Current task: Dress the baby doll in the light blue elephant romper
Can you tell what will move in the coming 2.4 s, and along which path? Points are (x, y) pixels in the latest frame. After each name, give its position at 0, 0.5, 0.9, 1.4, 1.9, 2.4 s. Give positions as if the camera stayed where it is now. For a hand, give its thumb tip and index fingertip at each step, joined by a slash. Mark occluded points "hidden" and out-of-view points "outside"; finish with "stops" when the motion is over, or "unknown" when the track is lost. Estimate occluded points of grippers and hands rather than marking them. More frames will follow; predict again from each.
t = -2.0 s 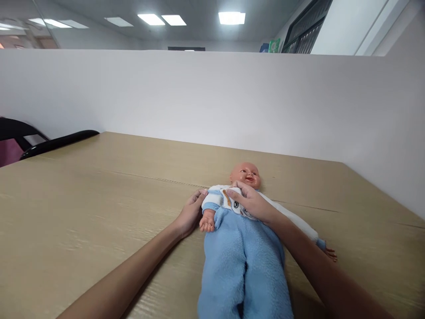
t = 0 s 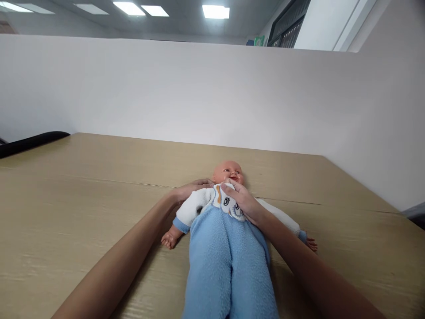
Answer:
baby doll in light blue elephant romper: (229, 232) (228, 234) (228, 237) (227, 240) stops
left hand: (214, 183)/(214, 187) (213, 196)/(206, 191) (209, 195)/(207, 190) (264, 218)/(259, 208) (275, 219)/(272, 215) (264, 224)/(271, 218)
right hand: (220, 185)/(222, 189) (220, 192)/(226, 194) (262, 218)/(260, 210) (286, 239)/(287, 219) (280, 211)/(285, 194) (259, 217)/(255, 202)

